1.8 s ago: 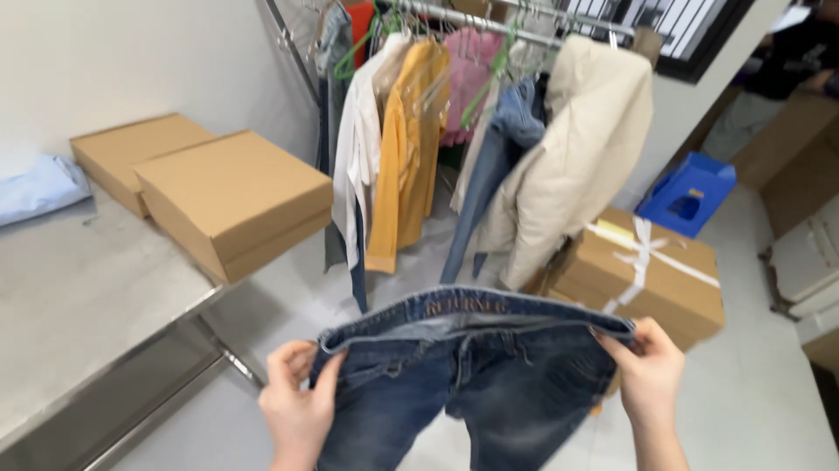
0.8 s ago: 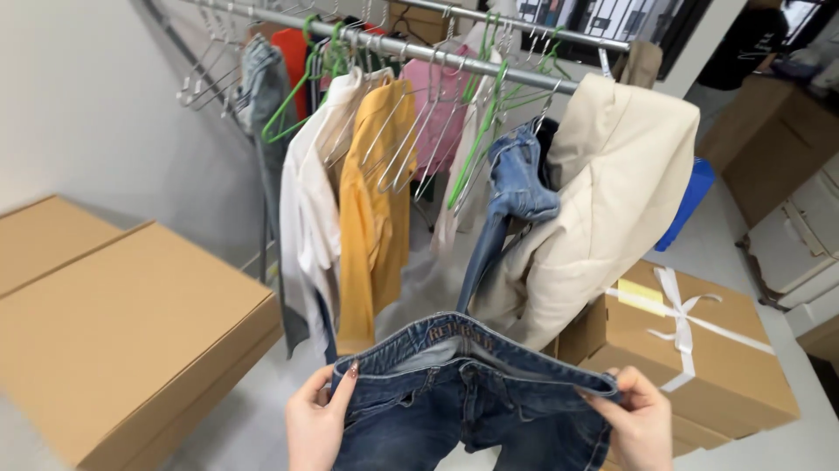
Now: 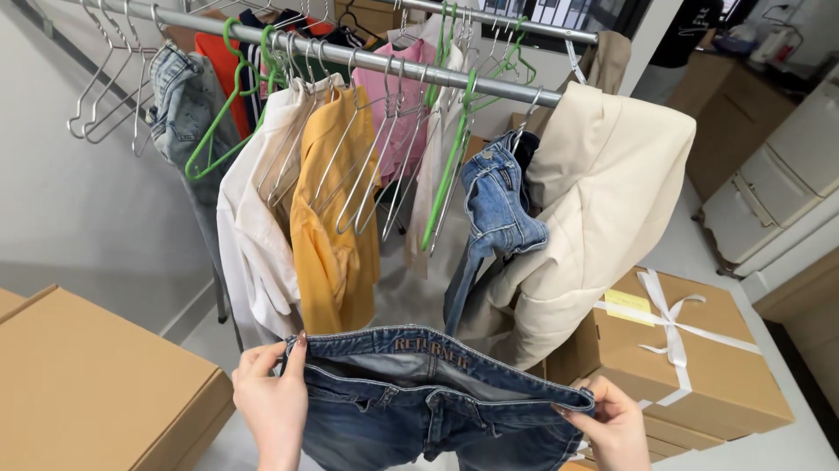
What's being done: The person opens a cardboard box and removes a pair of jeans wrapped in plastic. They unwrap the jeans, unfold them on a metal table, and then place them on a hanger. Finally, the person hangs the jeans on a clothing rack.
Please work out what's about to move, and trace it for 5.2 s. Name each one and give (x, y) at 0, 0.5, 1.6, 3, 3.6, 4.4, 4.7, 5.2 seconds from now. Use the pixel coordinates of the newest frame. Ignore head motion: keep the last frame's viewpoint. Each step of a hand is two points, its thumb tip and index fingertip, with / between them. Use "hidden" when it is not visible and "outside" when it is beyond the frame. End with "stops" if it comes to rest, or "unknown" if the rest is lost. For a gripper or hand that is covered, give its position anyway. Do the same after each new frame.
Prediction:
dark blue jeans: (433, 408) (408, 397) (359, 367) (344, 387) (347, 420) (360, 423) (365, 423) (377, 430)
silver wire hanger: hidden (402, 161) (408, 150) (475, 240) (529, 384) (510, 398) (502, 400) (462, 398)
left hand: (302, 340)/(295, 346) (296, 325)/(295, 330) (309, 322)/(300, 323) (315, 316)/(317, 312) (329, 335)/(333, 326) (341, 340)/(344, 330) (347, 343)/(353, 332) (369, 347)/(362, 347)
right hand: (562, 412)/(577, 410) (535, 413)/(557, 411) (387, 155)/(420, 143) (483, 256)/(473, 252) (593, 405)/(574, 391) (565, 419)/(546, 410) (548, 423)/(535, 414) (490, 411)/(480, 415)

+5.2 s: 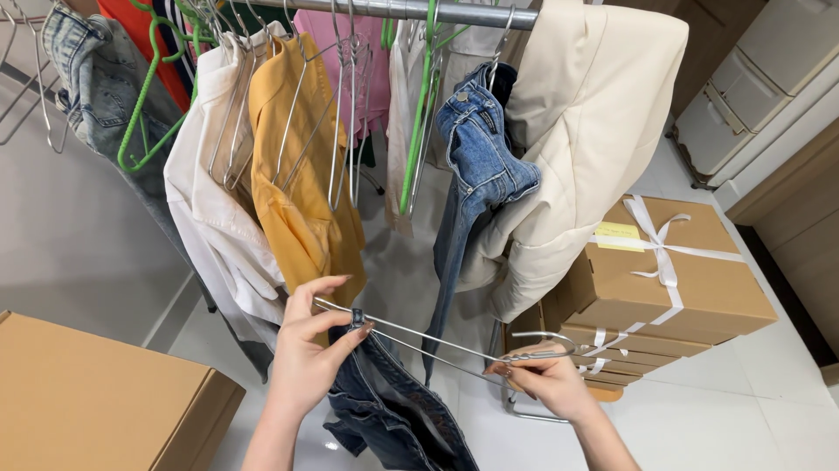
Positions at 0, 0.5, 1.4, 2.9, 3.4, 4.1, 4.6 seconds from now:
dark blue jeans: (391, 412) (395, 389) (418, 371) (379, 380) (378, 379) (389, 380) (388, 393)
silver wire hanger: (472, 358) (460, 344) (480, 322) (432, 304) (409, 303) (401, 326) (406, 333)
left hand: (367, 328)/(360, 329) (372, 309)/(338, 292) (384, 308)/(338, 315) (316, 326)/(280, 343) (293, 336)/(253, 359) (301, 371)/(262, 386) (306, 376)/(267, 392)
right hand: (502, 368)/(492, 372) (499, 356)/(488, 354) (509, 320)/(503, 319) (513, 355)/(509, 347) (523, 345)/(520, 319) (542, 317)/(533, 297) (538, 319)/(530, 315)

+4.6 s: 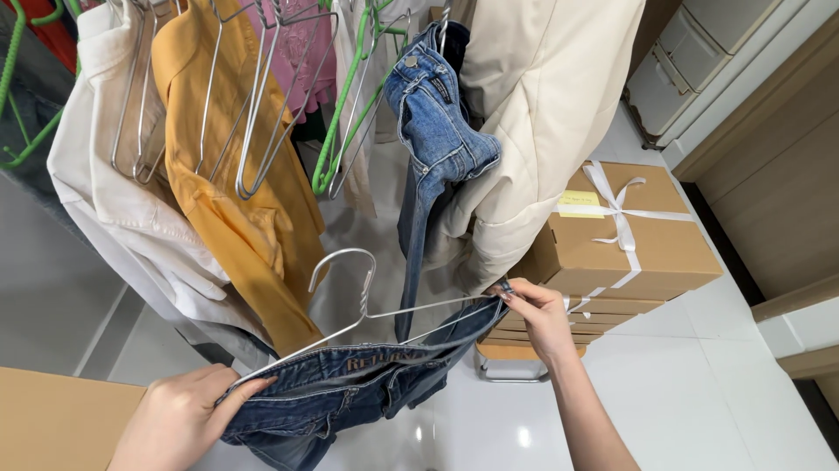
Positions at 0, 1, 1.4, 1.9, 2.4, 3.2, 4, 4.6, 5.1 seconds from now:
dark blue jeans: (351, 390) (357, 401) (350, 402) (350, 406) (342, 402) (379, 346) (371, 274) (364, 233) (352, 246)
silver wire hanger: (367, 324) (393, 333) (390, 328) (387, 330) (383, 337) (419, 299) (386, 185) (365, 108) (351, 88)
bunch of green plastic and wire hangers: (347, 105) (347, 105) (347, 105) (347, 105) (347, 105) (368, 67) (255, 61) (257, 57) (251, 69)
left hand: (257, 384)/(214, 407) (291, 379)/(242, 402) (261, 375)/(206, 401) (253, 379)/(225, 383) (241, 356)/(218, 355) (356, 143)/(346, 167) (255, 149)/(258, 170) (273, 146)/(263, 164) (283, 169)/(246, 135)
right hand: (503, 296)/(495, 291) (451, 323)/(492, 326) (456, 316)/(496, 317) (450, 322)/(495, 324) (446, 347)/(493, 354) (479, 351)/(509, 373) (387, 184)/(409, 214) (353, 89)/(353, 113) (334, 140)/(372, 93)

